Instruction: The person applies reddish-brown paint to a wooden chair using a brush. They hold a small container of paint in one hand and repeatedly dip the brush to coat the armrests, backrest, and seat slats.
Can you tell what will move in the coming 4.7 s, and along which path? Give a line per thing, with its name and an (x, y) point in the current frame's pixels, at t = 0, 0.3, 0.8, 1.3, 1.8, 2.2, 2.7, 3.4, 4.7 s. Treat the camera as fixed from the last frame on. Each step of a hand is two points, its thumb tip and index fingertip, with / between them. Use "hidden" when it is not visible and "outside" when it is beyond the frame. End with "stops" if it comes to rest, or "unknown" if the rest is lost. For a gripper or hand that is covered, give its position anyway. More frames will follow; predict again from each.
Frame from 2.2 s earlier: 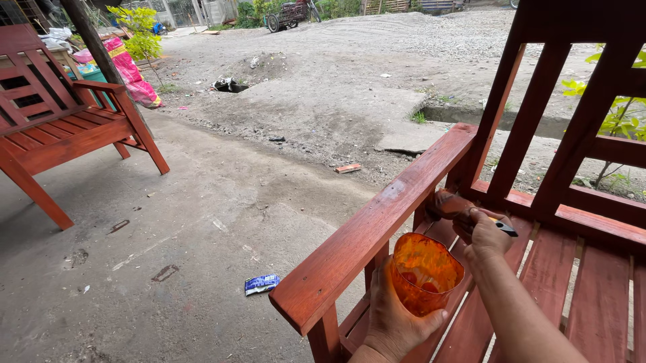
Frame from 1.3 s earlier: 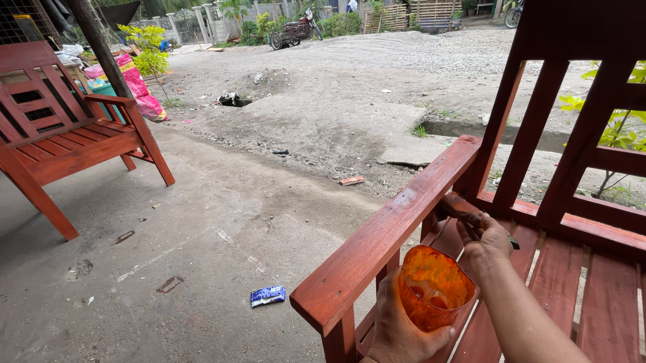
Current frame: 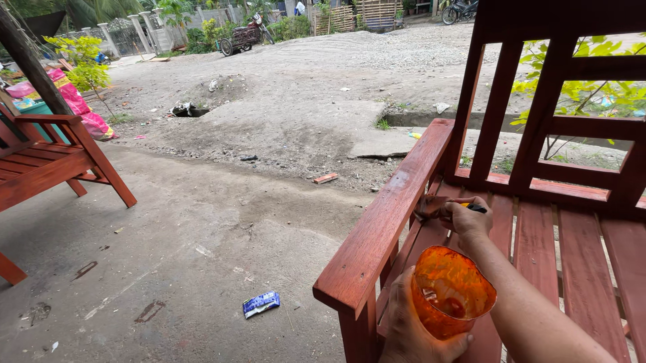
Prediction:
orange-stained plastic paint cup: (450, 292) (448, 297) (460, 331) (457, 336) (448, 342) (461, 338) (485, 355) (472, 353) (457, 338)
paintbrush with yellow and black handle: (449, 208) (463, 233) (457, 264) (469, 255) (465, 251) (461, 258) (458, 273) (480, 238) (433, 266)
left hand: (468, 337)/(411, 263) (466, 345)/(411, 273) outside/(425, 295) outside/(418, 301) outside/(410, 298) outside/(426, 298) outside/(443, 305) outside/(440, 308) outside/(425, 292)
right hand: (443, 194)/(454, 194) (465, 219)/(476, 219) (452, 258)/(460, 257) (483, 255)/(482, 253) (467, 244)/(471, 243) (456, 250)/(463, 253) (457, 268)/(466, 266) (481, 230)/(488, 230) (419, 262)/(417, 267)

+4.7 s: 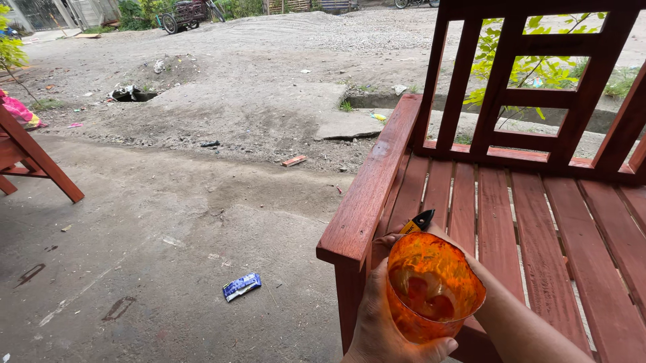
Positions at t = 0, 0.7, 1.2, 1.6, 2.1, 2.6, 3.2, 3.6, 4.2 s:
orange-stained plastic paint cup: (433, 286) (394, 323) (403, 326) (409, 328) (409, 328) (404, 318) (427, 296) (427, 272) (467, 259)
paintbrush with yellow and black handle: (406, 231) (401, 218) (404, 237) (401, 225) (403, 233) (459, 200) (426, 173) (427, 149) (436, 132)
left hand: (451, 339)/(403, 251) (382, 311)/(332, 275) (383, 311)/(335, 276) (389, 311)/(341, 277) (392, 309)/(345, 275) (391, 304)/(346, 270) (423, 289)/(379, 252) (444, 278)/(397, 241) (457, 265)/(409, 230)
right hand: (393, 228)/(391, 233) (394, 195)/(389, 205) (390, 222)/(388, 229) (395, 203)/(391, 211) (387, 239)/(391, 235) (458, 186)/(465, 190) (420, 182)/(418, 174) (416, 152)/(414, 145) (428, 133)/(428, 125)

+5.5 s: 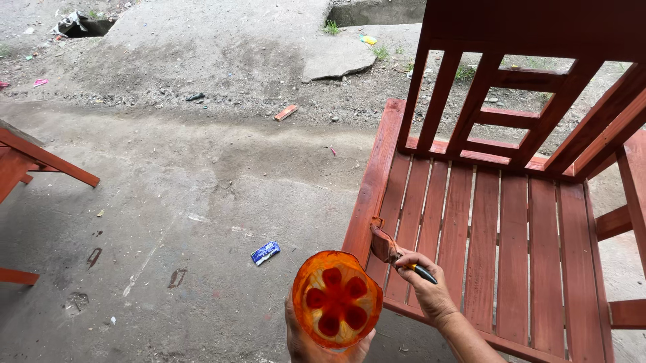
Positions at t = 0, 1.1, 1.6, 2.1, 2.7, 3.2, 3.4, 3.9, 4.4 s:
orange-stained plastic paint cup: (336, 299) (304, 297) (301, 272) (315, 249) (341, 201) (360, 152) (363, 144) (354, 151) (349, 158)
paintbrush with yellow and black handle: (400, 258) (390, 330) (377, 322) (378, 283) (391, 201) (396, 154) (399, 141) (395, 118) (397, 134)
left hand: (375, 304)/(318, 262) (344, 325)/(281, 289) (337, 300)/(272, 260) (345, 280)/(285, 232) (366, 234)/(309, 185) (382, 179)/(329, 138) (386, 169)/(332, 132) (375, 174)/(323, 140) (371, 184)/(317, 146)
right hand: (397, 267)/(395, 265) (392, 340)/(391, 338) (378, 347)/(371, 345) (373, 294)/(361, 286) (385, 216)/(378, 202) (396, 169)/(391, 165) (400, 155)/(395, 151) (389, 129)/(387, 126) (396, 146)/(392, 145)

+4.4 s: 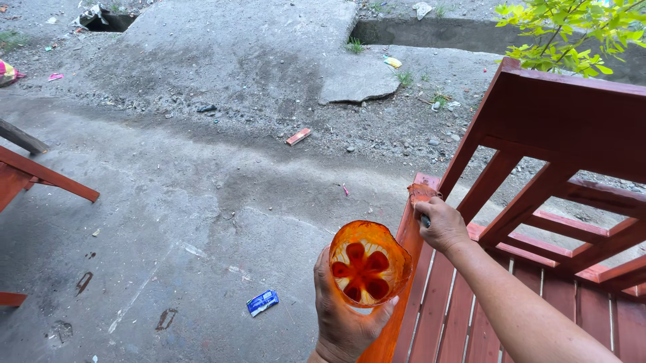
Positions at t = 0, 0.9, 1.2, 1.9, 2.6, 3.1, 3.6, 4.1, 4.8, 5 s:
orange-stained plastic paint cup: (368, 264) outside outside outside outside outside outside outside outside outside
paintbrush with yellow and black handle: (423, 205) (384, 362) outside outside outside outside outside outside outside outside
left hand: (393, 299)/(331, 246) outside/(275, 355) outside outside outside outside outside outside outside outside
right hand: (421, 218)/(416, 216) outside outside outside outside outside outside outside outside outside

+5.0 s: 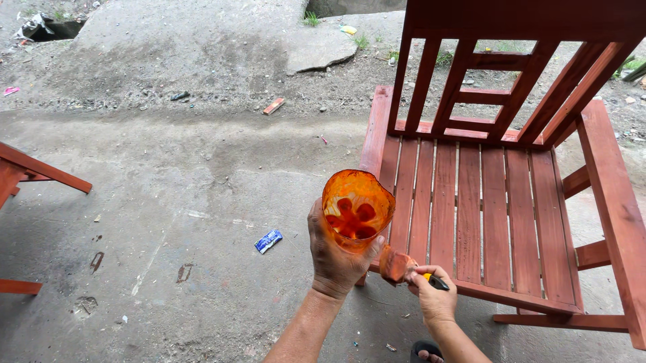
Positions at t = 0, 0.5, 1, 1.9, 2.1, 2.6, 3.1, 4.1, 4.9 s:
orange-stained plastic paint cup: (356, 210) (349, 209) (352, 190) (347, 158) (353, 139) (358, 112) (358, 115) (364, 169) (399, 159)
paintbrush with yellow and black handle: (414, 274) (394, 275) (409, 264) (380, 222) (386, 192) (390, 128) (411, 134) (397, 245) (493, 159)
left hand: (382, 237)/(325, 198) (374, 235)/(320, 198) (379, 217)/(322, 179) (373, 182)/(319, 148) (377, 161)/(327, 129) (380, 133)/(333, 105) (380, 135)/(333, 110) (387, 195)/(337, 161) (417, 181)/(375, 143)
right hand: (413, 271)/(416, 267) (393, 272)/(395, 265) (416, 267)/(418, 262) (381, 237)/(373, 232) (386, 204)/(379, 199) (394, 142)/(385, 133) (410, 134)/(413, 131) (397, 245)/(400, 239) (490, 168)/(495, 163)

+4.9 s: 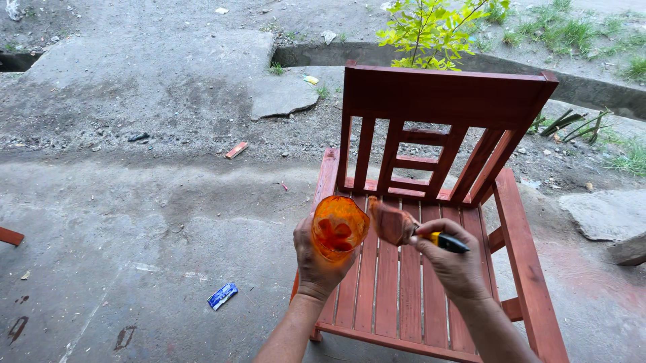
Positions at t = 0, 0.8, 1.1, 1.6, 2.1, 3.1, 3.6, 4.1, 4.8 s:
orange-stained plastic paint cup: (338, 228) (407, 211) (427, 197) (479, 206) (490, 229) (472, 193) (455, 185) (458, 186) (483, 232)
paintbrush with yellow and black handle: (416, 232) (434, 218) (457, 204) (536, 199) (598, 268) (521, 235) (519, 192) (509, 194) (525, 268)
left hand: (355, 247)/(315, 215) (421, 235)/(395, 189) (439, 227)/(418, 181) (476, 230)/(476, 180) (480, 258)/(481, 205) (481, 221)/(464, 178) (467, 212)/(444, 168) (469, 214)/(447, 169) (491, 265)/(473, 210)
right hand: (413, 240)/(417, 236) (435, 230)/(427, 225) (458, 218)/(449, 213) (562, 202)/(560, 193) (620, 284)/(624, 280) (524, 248)/(516, 240) (518, 197)/(517, 194) (508, 205)/(505, 200) (533, 285)/(525, 277)

